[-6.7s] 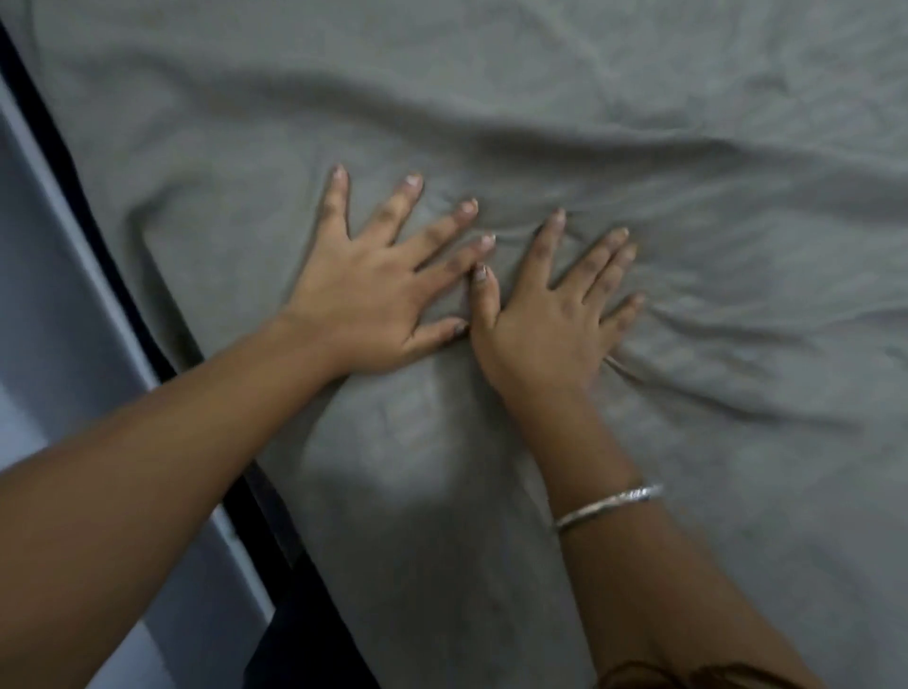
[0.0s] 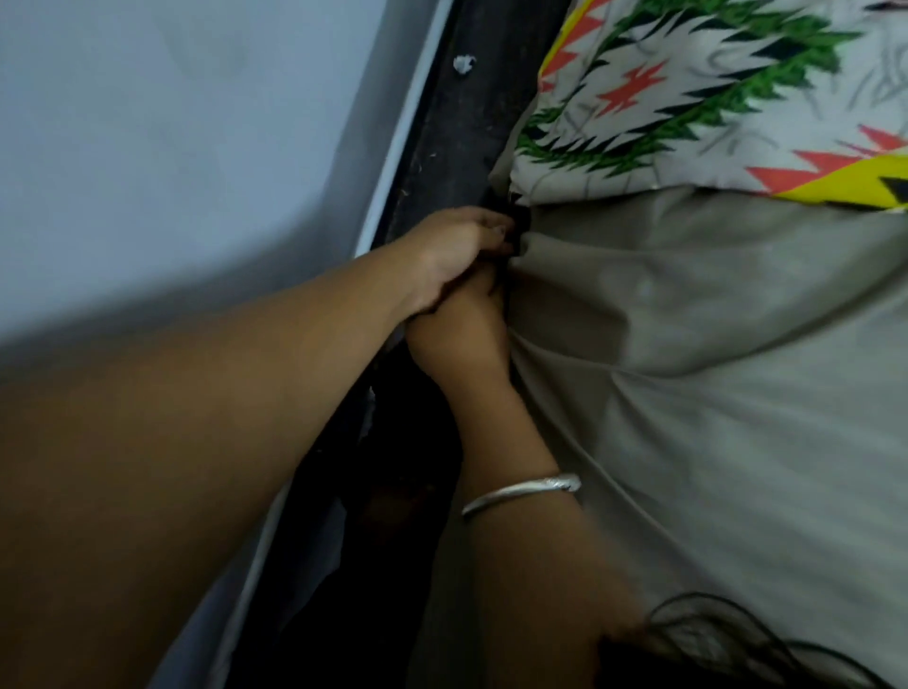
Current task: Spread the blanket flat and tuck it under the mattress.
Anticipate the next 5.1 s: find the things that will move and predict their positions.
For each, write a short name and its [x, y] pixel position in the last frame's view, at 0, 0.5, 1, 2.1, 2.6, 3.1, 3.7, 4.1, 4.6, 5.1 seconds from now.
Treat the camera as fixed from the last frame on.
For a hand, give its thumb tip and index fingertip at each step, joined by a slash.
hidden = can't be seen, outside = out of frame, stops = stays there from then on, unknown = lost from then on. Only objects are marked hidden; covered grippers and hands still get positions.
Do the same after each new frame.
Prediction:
grey bed sheet: hidden hidden hidden [730, 444] [730, 444] [730, 444] [730, 444] [823, 493] [841, 579] [822, 616]
colourful patterned pillow: [724, 92] [724, 92] [724, 92] [845, 68] [884, 69] [847, 95] [839, 93] [532, 127] stops

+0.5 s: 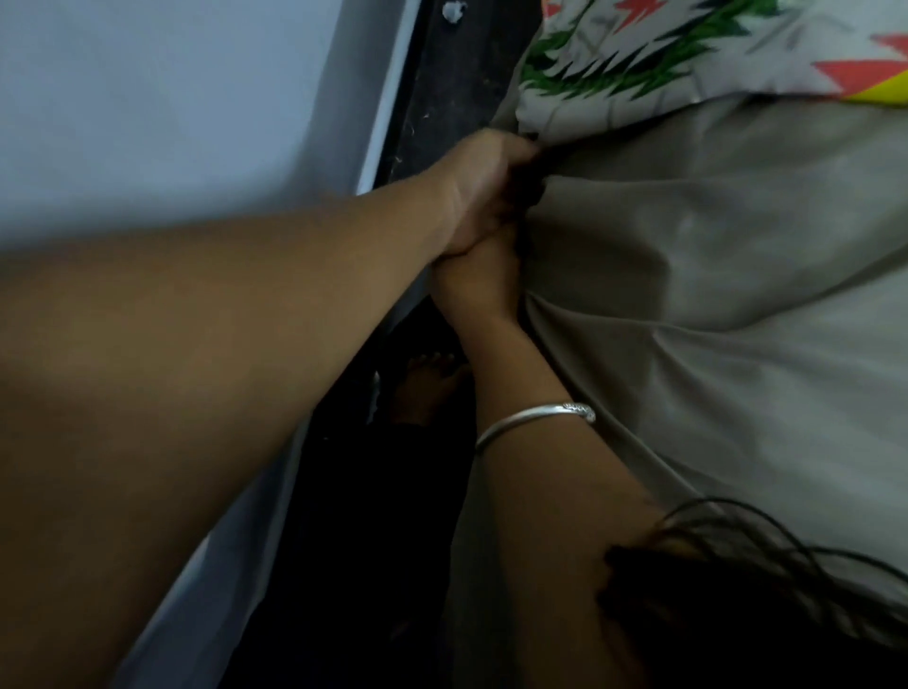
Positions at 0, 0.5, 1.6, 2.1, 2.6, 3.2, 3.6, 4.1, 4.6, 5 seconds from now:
grey bed sheet: hidden hidden [782, 407] [782, 407] [782, 407] [782, 407] [896, 457] outside [893, 594] [888, 651]
colourful patterned pillow: [709, 50] [709, 50] outside outside outside outside [535, 64] stops

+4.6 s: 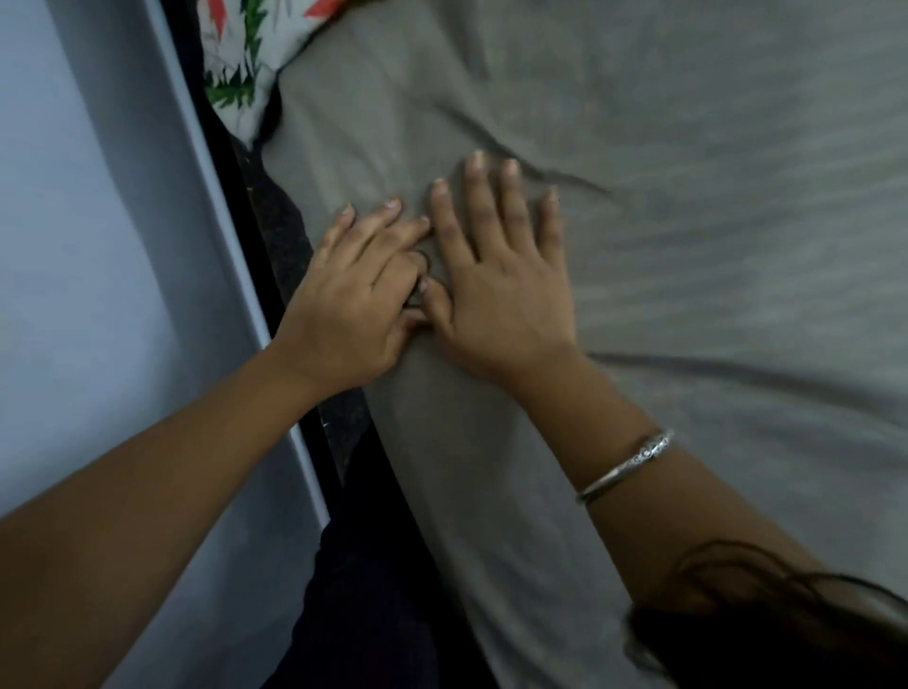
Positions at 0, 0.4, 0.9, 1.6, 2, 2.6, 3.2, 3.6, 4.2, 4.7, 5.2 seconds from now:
grey bed sheet: [610, 298] [599, 334] [596, 344] [612, 448] [640, 425] [742, 308] outside outside outside outside [819, 466]
left hand: [439, 292]/[417, 255] [397, 301]/[385, 276] [424, 339]/[413, 285] [416, 514]/[413, 501] [523, 437]/[524, 389] [749, 289]/[758, 218] outside outside outside outside outside
right hand: [426, 274]/[452, 184] [420, 298]/[444, 236] [448, 283]/[463, 226] [434, 516]/[455, 527] [520, 457]/[528, 412] [803, 301]/[884, 251] outside outside outside outside outside

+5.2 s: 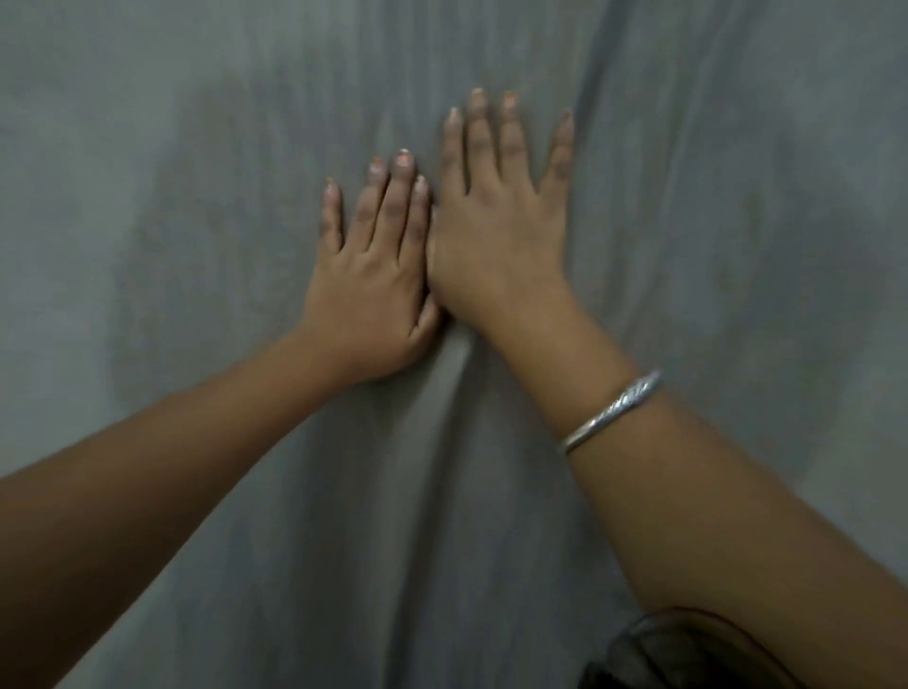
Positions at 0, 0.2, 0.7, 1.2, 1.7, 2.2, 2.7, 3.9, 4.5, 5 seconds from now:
grey bed sheet: [454, 348] [443, 400] [376, 506] [372, 588] [498, 566] [568, 574] [606, 571] [842, 528] outside outside
left hand: [445, 281]/[416, 191] [439, 338]/[421, 240] [435, 387]/[426, 286] [477, 561]/[540, 501] [652, 654]/[736, 590] [810, 606]/[811, 572] [785, 640]/[830, 600] outside outside outside
right hand: [435, 188]/[461, 104] [440, 262]/[456, 206] [399, 360]/[433, 294] [486, 554]/[527, 499] [667, 620]/[759, 598] [744, 673]/[750, 661] [840, 679]/[854, 668] outside outside outside

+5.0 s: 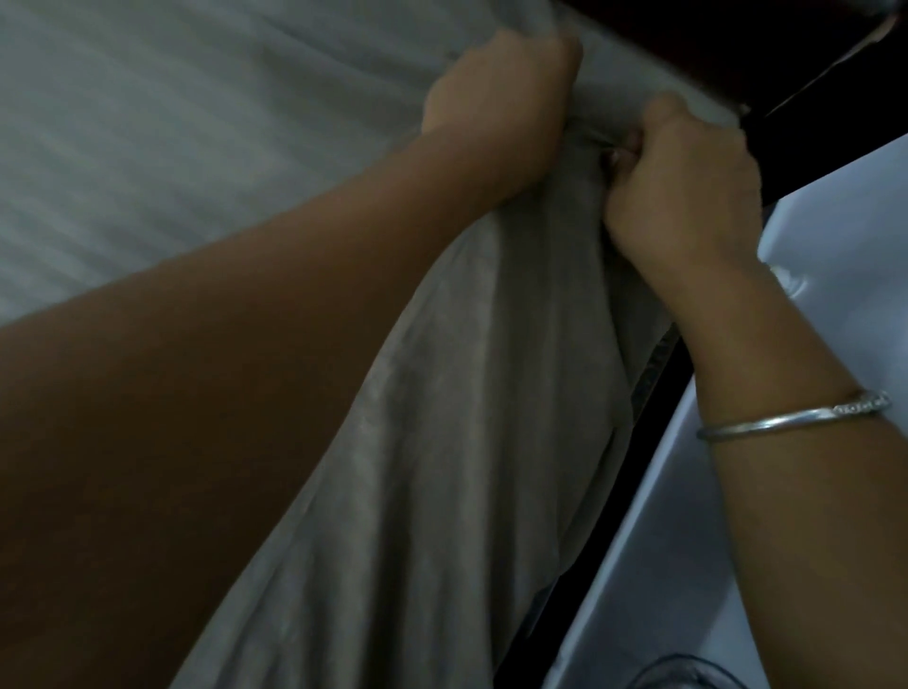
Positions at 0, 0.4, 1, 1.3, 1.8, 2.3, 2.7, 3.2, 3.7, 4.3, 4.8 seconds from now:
grey bed sheet: [440, 313] [430, 291] [413, 269] [340, 236] [235, 220] [162, 215] [78, 268] outside outside outside outside
left hand: [551, 76]/[549, 51] [582, 117]/[607, 35] [534, 108]/[567, 6] [370, 44]/outside outside outside [71, 67]/outside outside outside outside outside
right hand: [636, 136]/[651, 116] [581, 145]/[623, 68] [540, 91]/[607, 23] [430, 80]/[443, 64] [232, 44]/outside [157, 37]/outside [73, 139]/[90, 29] outside/[6, 167] outside outside outside

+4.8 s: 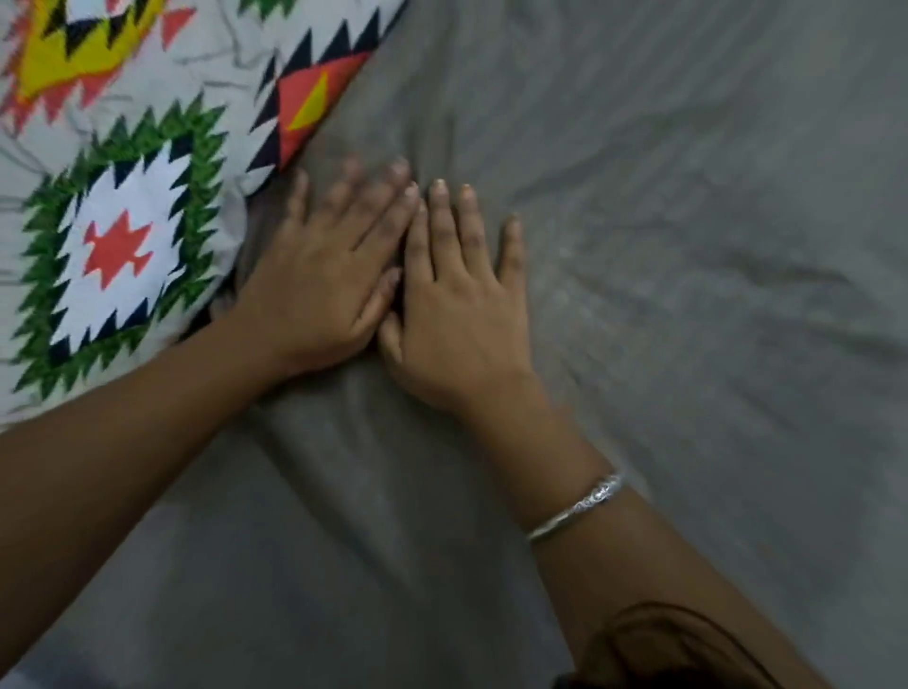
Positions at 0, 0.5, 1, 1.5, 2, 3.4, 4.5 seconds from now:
grey bed sheet: [553, 355] [483, 358] [445, 436] [406, 543] [372, 594] [324, 599] [655, 548]
left hand: [399, 269]/[396, 184] [327, 279]/[328, 180] [258, 473]/[204, 387] [153, 613]/[91, 581] [140, 652]/[111, 593] [131, 646]/[71, 586] [764, 443]/[720, 337]
right hand: [387, 304]/[423, 207] [331, 238]/[342, 171] [216, 409]/[206, 315] [176, 572]/[147, 484] [162, 627]/[149, 509] [147, 659]/[89, 587] [757, 441]/[759, 353]

